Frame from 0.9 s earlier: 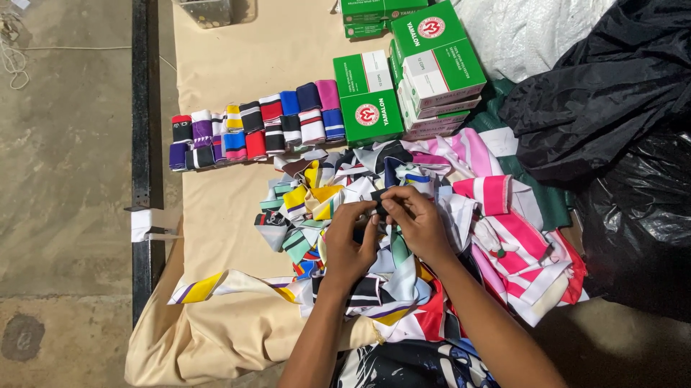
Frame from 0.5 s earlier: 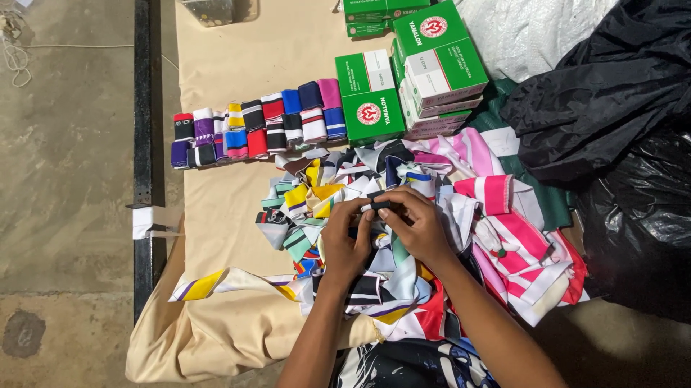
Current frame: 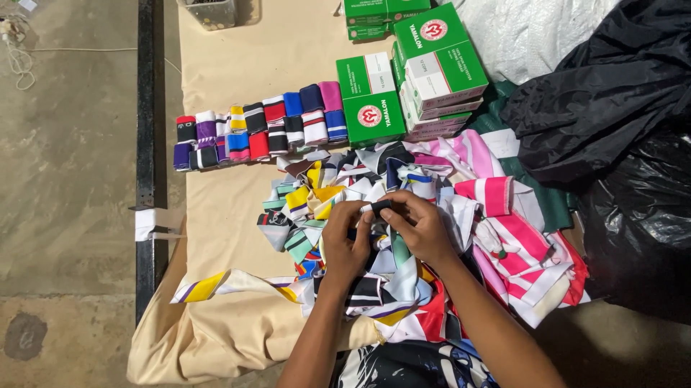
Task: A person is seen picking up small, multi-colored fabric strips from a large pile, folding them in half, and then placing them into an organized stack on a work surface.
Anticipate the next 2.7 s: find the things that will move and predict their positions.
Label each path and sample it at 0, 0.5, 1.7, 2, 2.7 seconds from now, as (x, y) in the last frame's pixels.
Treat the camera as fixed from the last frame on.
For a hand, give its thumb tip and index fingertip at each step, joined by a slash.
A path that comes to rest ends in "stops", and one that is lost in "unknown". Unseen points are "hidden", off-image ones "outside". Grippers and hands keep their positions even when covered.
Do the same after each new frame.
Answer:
left hand: (368, 212)/(371, 202) (376, 216)/(369, 190) (362, 208)/(368, 201) (371, 213)/(367, 197) (367, 211)/(354, 201)

